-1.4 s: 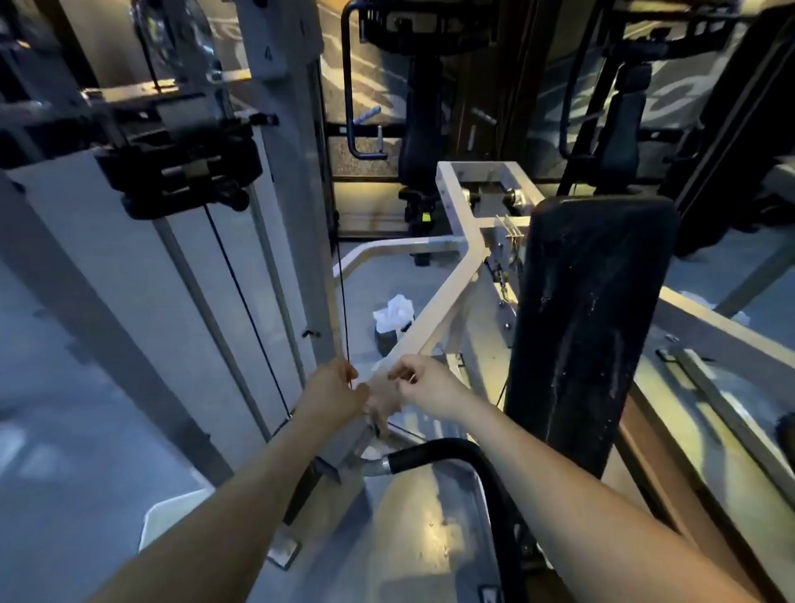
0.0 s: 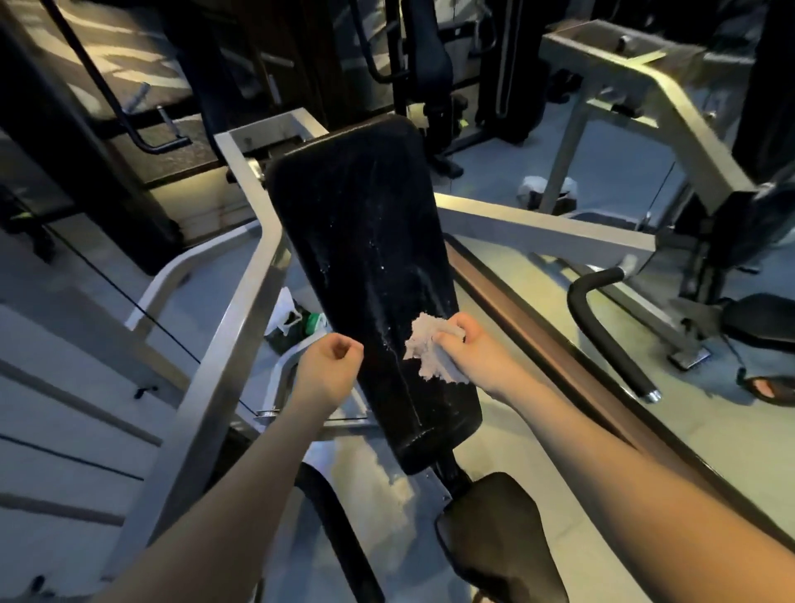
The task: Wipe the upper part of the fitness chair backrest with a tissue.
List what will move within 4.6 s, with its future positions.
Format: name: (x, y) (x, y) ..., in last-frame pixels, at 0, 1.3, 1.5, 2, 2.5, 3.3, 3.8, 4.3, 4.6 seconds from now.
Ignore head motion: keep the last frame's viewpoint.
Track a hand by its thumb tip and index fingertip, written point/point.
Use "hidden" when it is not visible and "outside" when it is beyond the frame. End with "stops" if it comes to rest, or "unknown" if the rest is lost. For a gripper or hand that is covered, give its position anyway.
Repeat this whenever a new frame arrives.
crumpled white tissue: (434, 347) (376, 120) (326, 125) (313, 127) (415, 138) (429, 182) (437, 207) (443, 238) (447, 256)
left hand: (356, 346)/(360, 354) (260, 149)/(275, 161) (260, 150)/(273, 166) stops
right hand: (437, 335)/(444, 341) (382, 109)/(367, 124) (331, 116)/(330, 132) (320, 124)/(314, 130) (418, 118)/(406, 143) (435, 197)/(429, 210) (433, 197)/(430, 209) (443, 228)/(439, 235) (447, 251)/(435, 261)

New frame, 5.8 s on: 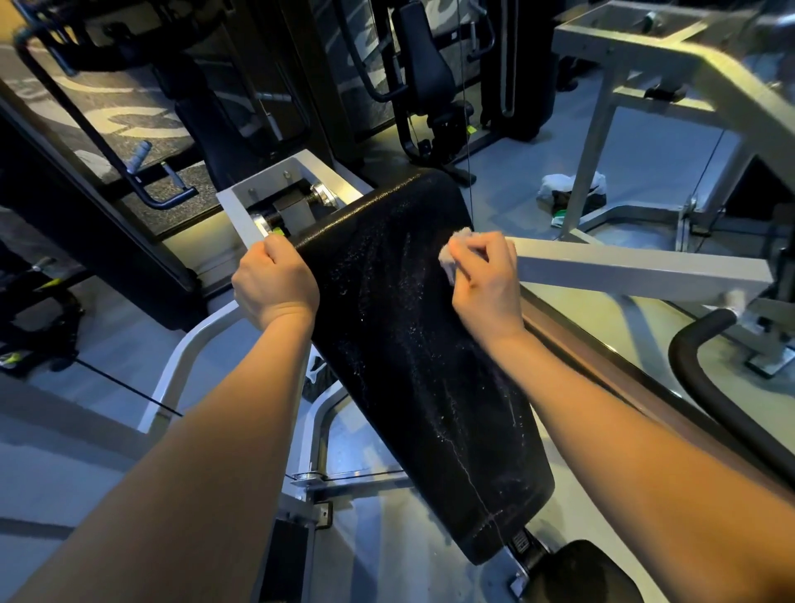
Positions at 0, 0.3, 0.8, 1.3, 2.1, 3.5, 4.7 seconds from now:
crumpled white tissue: (452, 252) (444, 269) (428, 269) (413, 237) (353, 246) (293, 237) (334, 306)
right hand: (462, 264)/(447, 252) (454, 284)/(448, 272) (440, 280)/(435, 271) (430, 251)/(421, 236) (368, 270)/(359, 251) (308, 236)/(285, 237) (342, 326)/(337, 313)

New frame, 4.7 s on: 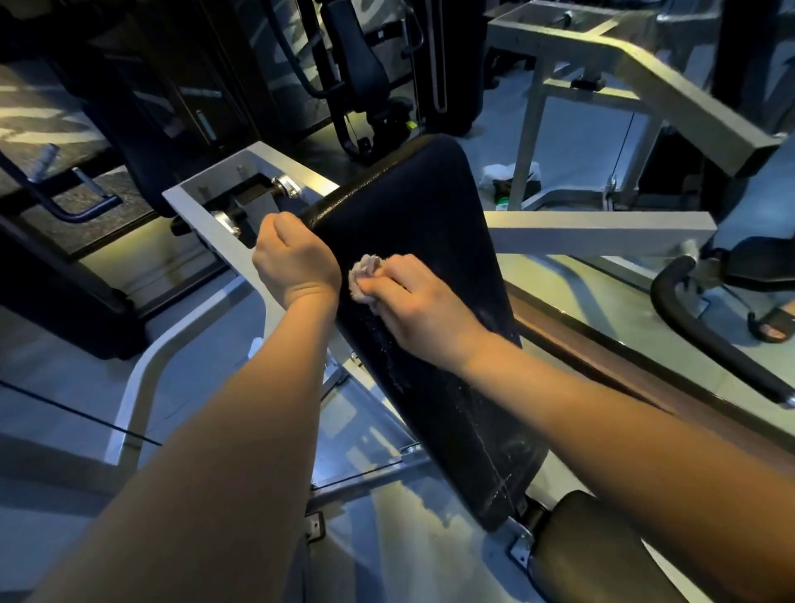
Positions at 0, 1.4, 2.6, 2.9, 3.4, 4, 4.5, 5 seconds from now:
crumpled white tissue: (364, 277) (460, 238) (429, 208) (360, 224) (395, 156) (470, 234) (446, 204) (450, 235)
right hand: (375, 296)/(365, 285) (470, 257)/(458, 252) (438, 228)/(436, 215) (376, 245)/(366, 231) (414, 180)/(401, 161) (475, 234)/(475, 244) (457, 198)/(460, 208) (466, 215)/(468, 229)

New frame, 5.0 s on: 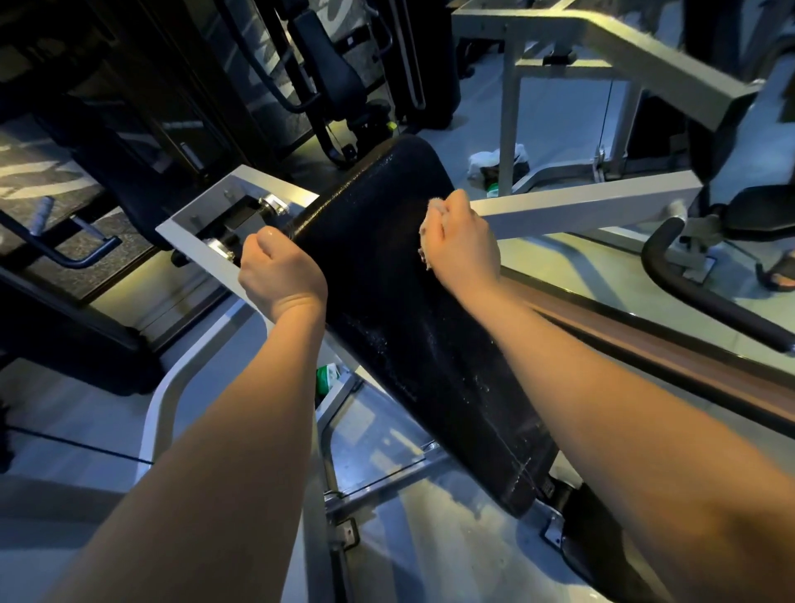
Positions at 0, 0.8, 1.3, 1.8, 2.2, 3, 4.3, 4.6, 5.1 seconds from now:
crumpled white tissue: (429, 230) (430, 298) (404, 277) (407, 235) (361, 224) (350, 335) (335, 291) (430, 395) (436, 412)
left hand: (258, 238)/(289, 253) (258, 238)/(288, 254) (257, 239)/(287, 254) (257, 238)/(286, 252) (259, 238)/(286, 250) (266, 280)/(293, 286) (324, 360)/(313, 332) (373, 375)/(342, 311) (375, 384)/(344, 311)
right hand: (441, 209)/(445, 222) (433, 293)/(441, 301) (403, 278)/(413, 284) (408, 235)/(419, 240) (366, 235)/(370, 228) (357, 347)/(347, 340) (368, 301)/(342, 295) (454, 388)/(432, 384) (461, 424)/(440, 417)

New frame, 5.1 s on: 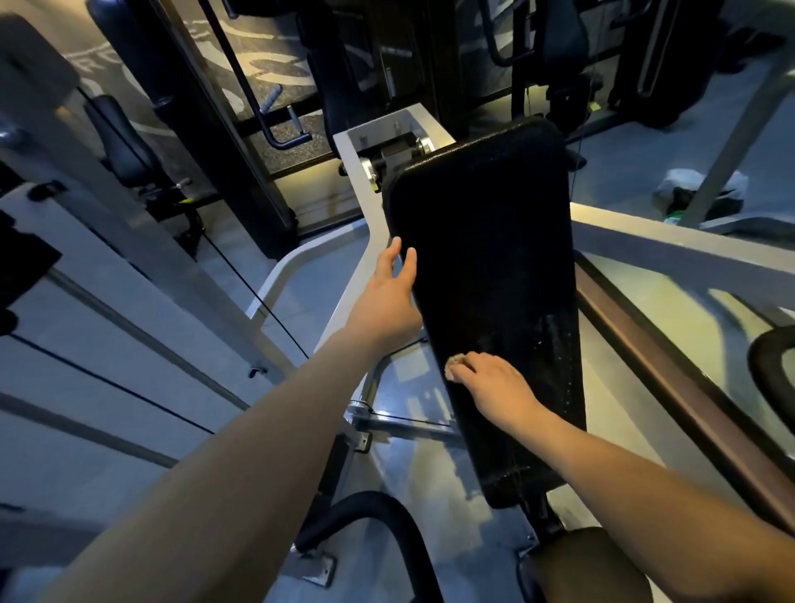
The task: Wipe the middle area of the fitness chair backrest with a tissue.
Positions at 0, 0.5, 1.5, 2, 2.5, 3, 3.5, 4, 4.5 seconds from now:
crumpled white tissue: (453, 367) (515, 403) (581, 341) (579, 232) (583, 196) (563, 127) (589, 324) (590, 363) (583, 334)
left hand: (407, 307)/(413, 245) (502, 405)/(511, 383) (540, 336)/(569, 346) (552, 167)/(529, 104) (548, 179)/(530, 105) (547, 179)/(528, 106) (567, 214)/(583, 149) (544, 280)/(578, 226) (542, 283)/(577, 228)
right hand: (469, 387)/(455, 372) (516, 376)/(520, 382) (593, 328)/(577, 323) (579, 223)/(568, 209) (581, 200)/(563, 208) (566, 128)/(547, 118) (593, 324)/(574, 330) (587, 327)/(570, 346) (588, 306)/(568, 324)

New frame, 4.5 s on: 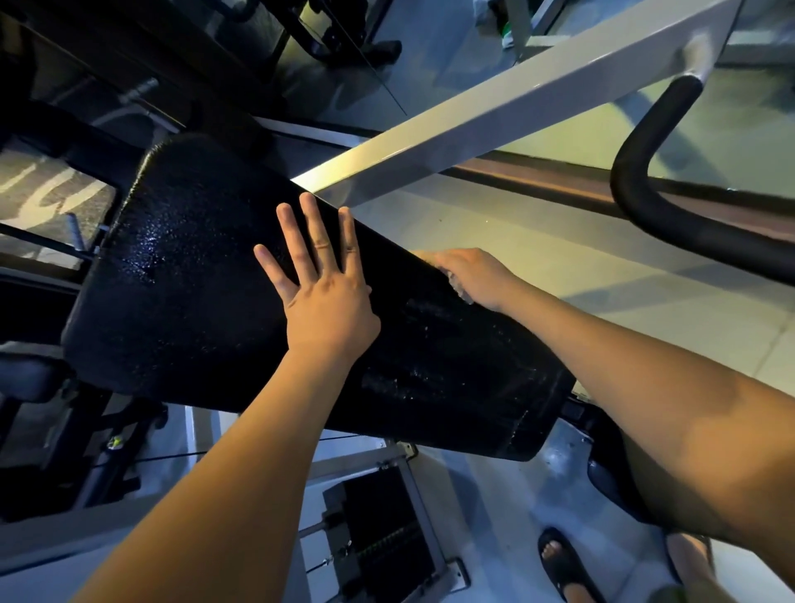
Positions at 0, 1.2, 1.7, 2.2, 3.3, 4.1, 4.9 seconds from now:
crumpled white tissue: (457, 285) (506, 306) (496, 299) (483, 305) (281, 277) (177, 191) (64, 274)
left hand: (364, 285)/(337, 208) (364, 281)/(339, 211) (364, 282)/(341, 213) (362, 282)/(338, 212) (232, 412)/(142, 352) (142, 431)/(83, 375) (174, 435)/(74, 378)
right hand: (436, 256)/(439, 283) (519, 309)/(500, 302) (505, 296)/(487, 302) (464, 276)/(476, 302) (319, 293)/(282, 259) (177, 241)/(149, 177) (122, 293)/(57, 278)

